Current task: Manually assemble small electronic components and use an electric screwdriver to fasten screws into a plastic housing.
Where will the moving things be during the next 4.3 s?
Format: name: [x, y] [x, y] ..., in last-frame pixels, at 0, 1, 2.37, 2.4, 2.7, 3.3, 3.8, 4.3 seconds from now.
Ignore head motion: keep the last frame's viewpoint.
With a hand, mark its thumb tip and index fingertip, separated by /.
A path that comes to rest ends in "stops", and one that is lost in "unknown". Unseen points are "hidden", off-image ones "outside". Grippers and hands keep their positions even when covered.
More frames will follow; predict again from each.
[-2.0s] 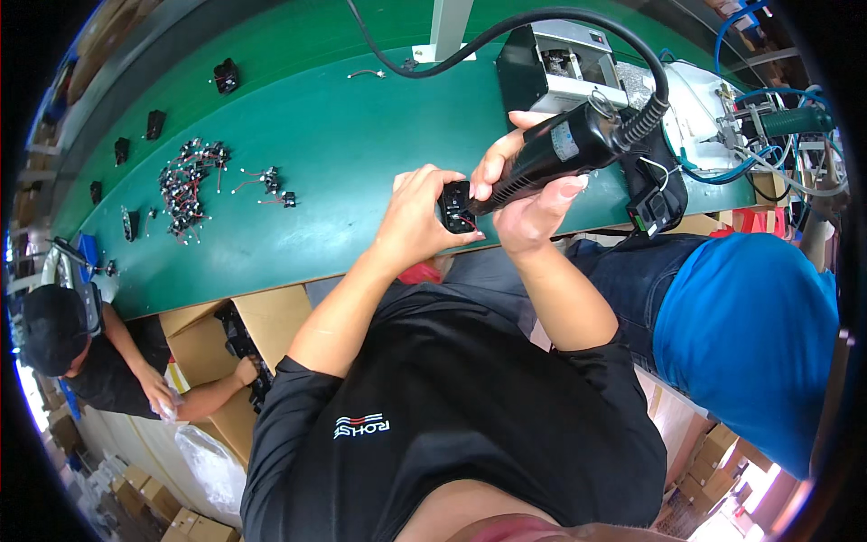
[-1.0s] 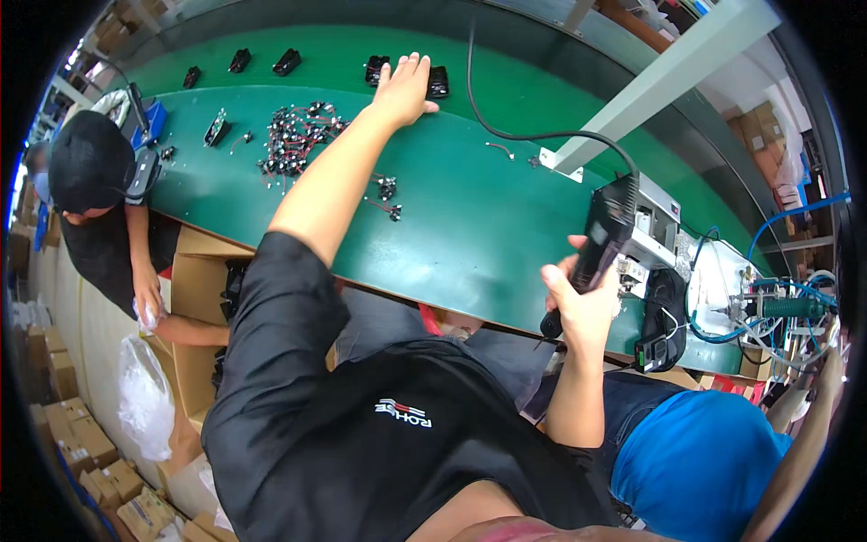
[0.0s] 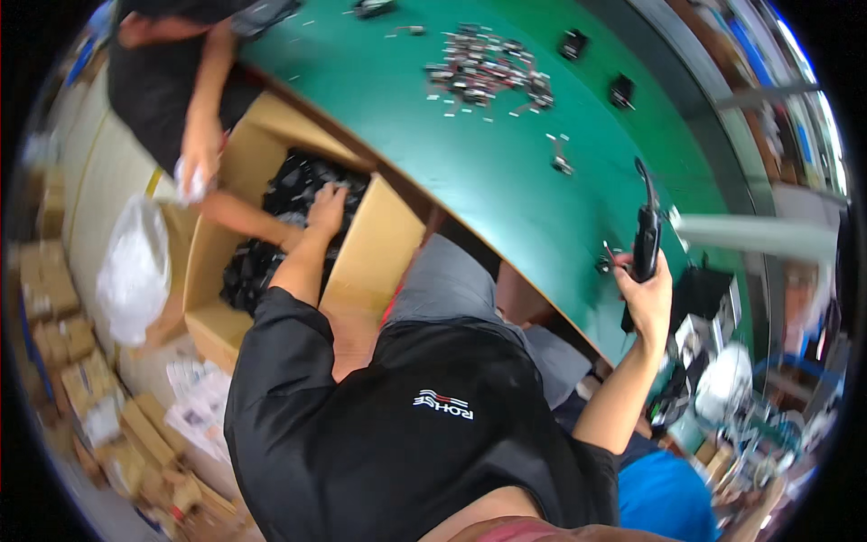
black electric screwdriver: [643, 257] [662, 257] [648, 318] [649, 317] [641, 311] [725, 391] [735, 369] [733, 361]
black plastic housing: hidden [314, 194] [625, 299] [626, 299] [621, 304] [608, 275] [616, 281] [613, 298]
small wired electronic component: [607, 260] [595, 240] hidden hidden hidden [582, 272] [591, 279] [591, 292]
left hand: [339, 204]/[344, 192] [326, 208]/[308, 198] [610, 328]/[643, 278] [611, 329]/[643, 279] [610, 329]/[643, 283] [595, 300]/[608, 281] [604, 312]/[610, 287] [599, 324]/[630, 281]
right hand: [617, 273]/[629, 254] [631, 257]/[654, 244] [631, 323]/[650, 312] [632, 321]/[651, 311] [624, 323]/[646, 309] [731, 416]/[734, 368] [733, 397]/[738, 337] [746, 384]/[742, 336]

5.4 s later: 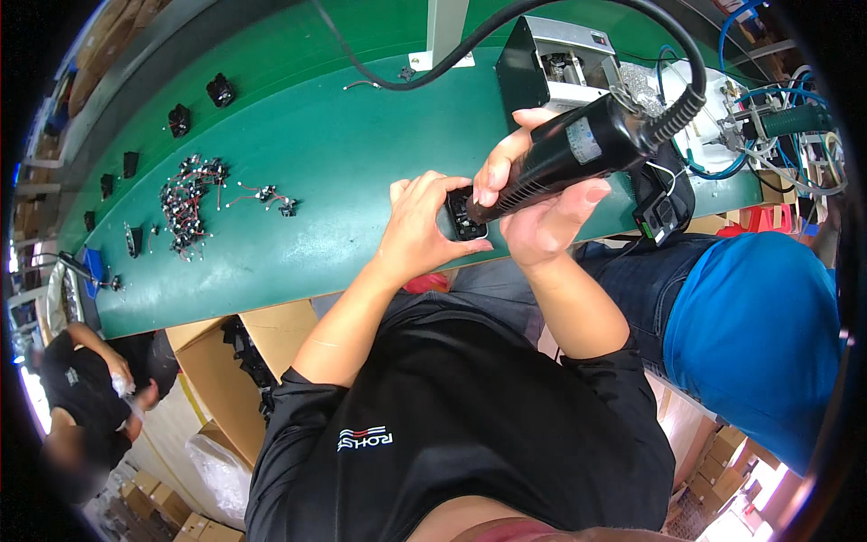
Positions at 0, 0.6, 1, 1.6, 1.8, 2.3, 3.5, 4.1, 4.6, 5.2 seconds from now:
black electric screwdriver: [566, 156] [583, 147] [716, 143] [668, 149] [704, 154] [675, 101] [565, 169] [555, 180] [706, 129] [655, 168]
left hand: [484, 249]/[468, 186] [477, 247]/[468, 187] [466, 243]/[457, 196] [478, 244]/[469, 175] stops
right hand: [620, 197]/[516, 111] [636, 193]/[544, 96] [774, 167]/[729, 101] [733, 210]/[655, 80] [758, 220]/[701, 92] [733, 132]/[629, 56] [628, 221]/[512, 122] [605, 236]/[499, 144] [762, 179]/[688, 70] [723, 224]/[626, 103]

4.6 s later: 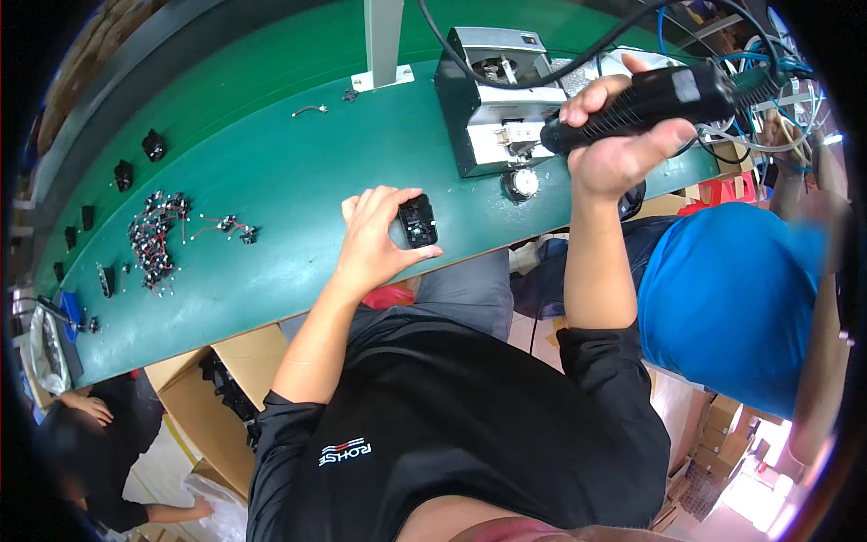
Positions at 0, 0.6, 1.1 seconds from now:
black electric screwdriver: [639, 107] [589, 151] [501, 166]
right hand: [701, 143]/[617, 55] [666, 193]/[554, 95] [553, 202]/[453, 135]

